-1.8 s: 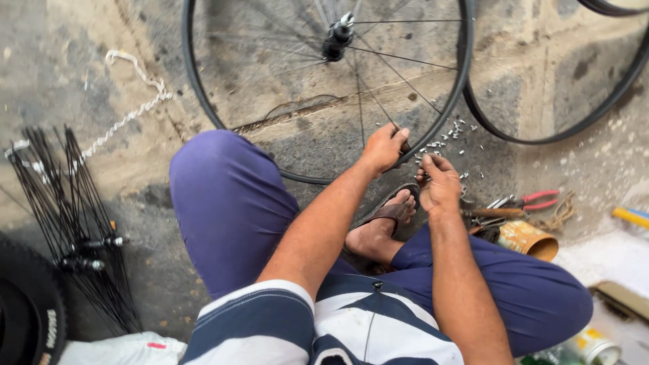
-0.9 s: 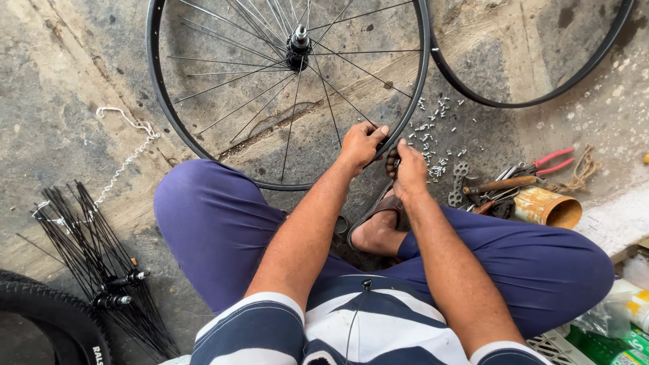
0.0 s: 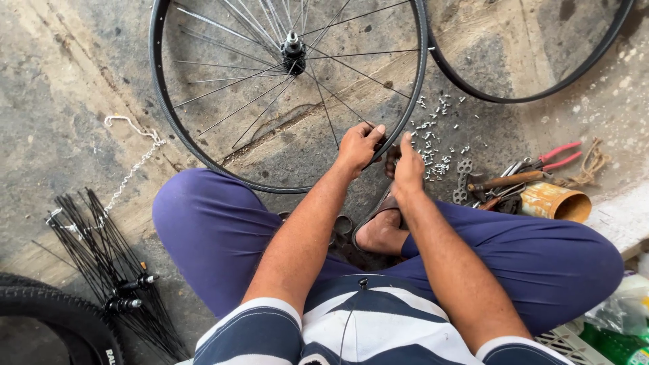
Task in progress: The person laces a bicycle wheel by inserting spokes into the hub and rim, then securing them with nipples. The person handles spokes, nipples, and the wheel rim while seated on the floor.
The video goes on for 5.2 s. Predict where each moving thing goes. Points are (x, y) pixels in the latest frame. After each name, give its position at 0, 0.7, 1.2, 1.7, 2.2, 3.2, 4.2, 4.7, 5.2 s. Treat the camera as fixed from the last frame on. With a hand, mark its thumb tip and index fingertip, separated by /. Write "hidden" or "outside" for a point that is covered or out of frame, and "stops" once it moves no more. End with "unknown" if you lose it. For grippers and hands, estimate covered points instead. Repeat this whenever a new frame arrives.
left hand: (384, 124)/(385, 133) (380, 121)/(381, 132) (358, 125)/(345, 112) (390, 126)/(384, 133) (402, 120)/(397, 126) (398, 121)/(394, 129) (394, 128)/(386, 124) (386, 121)/(370, 113) (385, 121)/(366, 111)
right hand: (405, 128)/(392, 145) (399, 130)/(392, 143) (400, 126)/(396, 122) (421, 143)/(419, 133) (428, 135)/(421, 130) (399, 140)/(402, 132) (389, 136)/(392, 131) (382, 135)/(382, 122) (387, 135)/(382, 126)

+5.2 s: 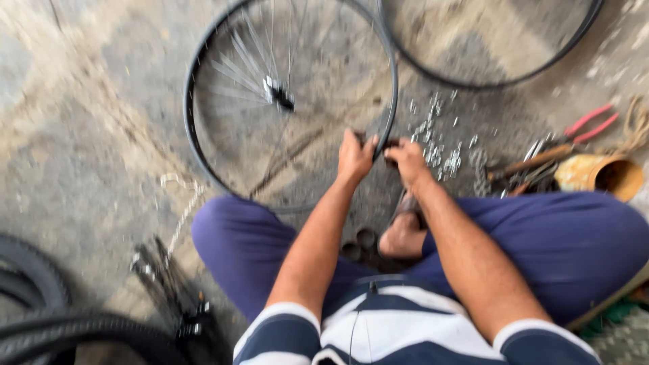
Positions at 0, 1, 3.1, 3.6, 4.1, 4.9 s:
left hand: (380, 133)/(363, 129) (382, 325)/(389, 311) unknown
right hand: (381, 144)/(375, 137) (377, 142)/(381, 140) (368, 135)/(365, 134) (372, 134)/(369, 132) (372, 132)/(370, 132) (386, 127)/(379, 138)

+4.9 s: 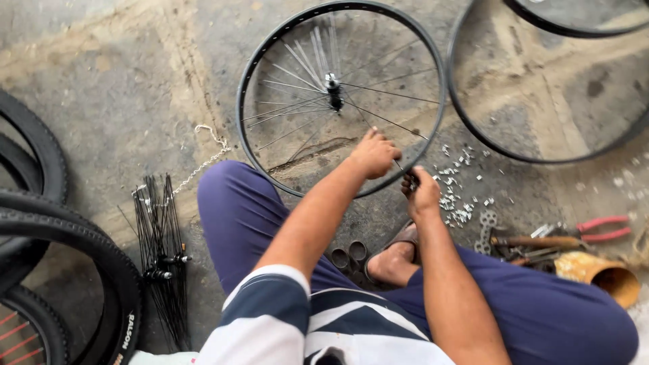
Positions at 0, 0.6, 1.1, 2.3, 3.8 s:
black bicycle wheel with hub and spokes: (341, 100) (344, 101) (345, 101) (346, 104) (333, 128)
left hand: (389, 167)/(397, 160) (409, 173)/(409, 171) (412, 169)/(412, 167) (369, 132)/(360, 134) (308, 121)/(315, 116)
right hand: (418, 157)/(407, 165) (419, 155)/(412, 166) (419, 154)/(415, 165) (404, 173)/(412, 173) (409, 168)/(416, 174)

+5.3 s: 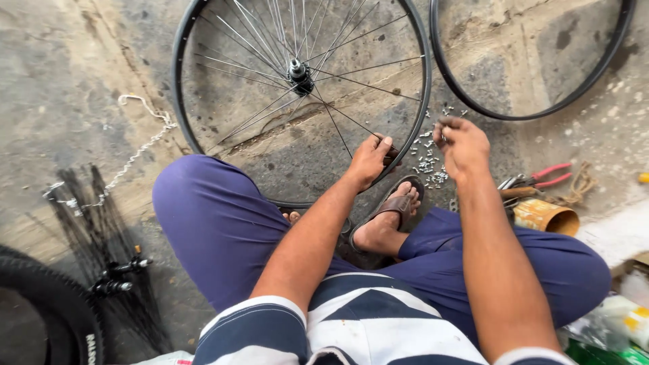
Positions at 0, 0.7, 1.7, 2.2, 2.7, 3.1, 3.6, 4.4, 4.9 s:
left hand: (390, 138)/(393, 145) (402, 134)/(404, 142) (397, 135)/(397, 143) (393, 136)/(393, 145) (392, 137)/(392, 146) (393, 136)/(392, 145) (393, 136)/(394, 146) (390, 133)/(394, 141) (391, 143)/(388, 133)
right hand: (443, 122)/(443, 116) (435, 149)/(437, 149) (409, 143)/(408, 138) (410, 142)/(408, 142) (408, 139)/(401, 148) (409, 137)/(401, 151) (411, 140)/(405, 152) (412, 140)/(404, 142) (403, 144)/(398, 138)

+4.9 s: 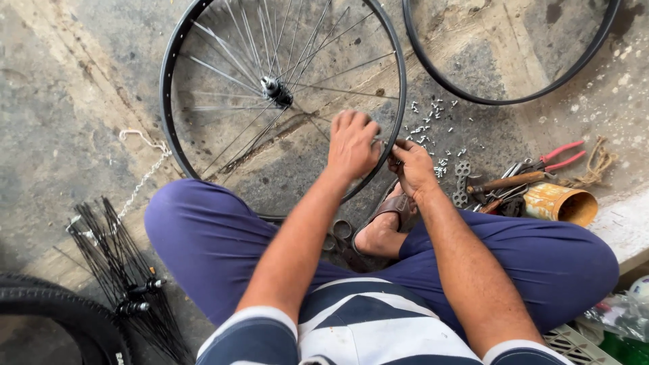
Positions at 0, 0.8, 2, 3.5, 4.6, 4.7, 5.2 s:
left hand: (378, 144)/(375, 134) (385, 131)/(384, 128) (370, 154)/(365, 153) (392, 143)/(386, 142) (378, 145)/(365, 136) (376, 144)/(362, 135) (373, 144)/(358, 135)
right hand: (392, 144)/(386, 138) (390, 136)/(386, 128) (406, 142)/(402, 131) (402, 152)/(402, 144) (381, 159)/(380, 145) stops

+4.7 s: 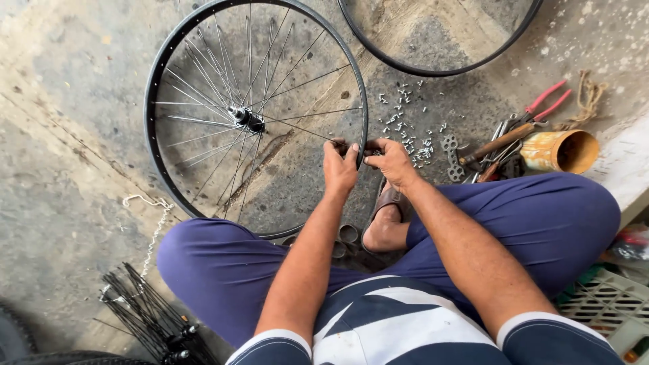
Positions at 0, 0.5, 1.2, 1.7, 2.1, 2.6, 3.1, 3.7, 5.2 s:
black bicycle wheel with hub and spokes: (256, 118) (261, 116) (259, 116) (259, 117) (259, 117) (258, 119) (262, 114) (265, 112) (276, 116)
left hand: (355, 143)/(341, 139) (353, 144)/(338, 140) (354, 146)/(338, 141) (353, 144)/(339, 138) (355, 148)/(340, 140) (347, 143)/(334, 148) (355, 152)/(358, 142) (363, 139)/(365, 136) (296, 130)/(298, 138)
right hand: (362, 157)/(357, 145) (362, 154)/(357, 143) (363, 153)/(356, 143) (364, 154)/(357, 144) (365, 154)/(358, 143) (370, 130)/(362, 146) (359, 139)/(362, 146) (365, 130)/(369, 136) (369, 124)/(374, 125)

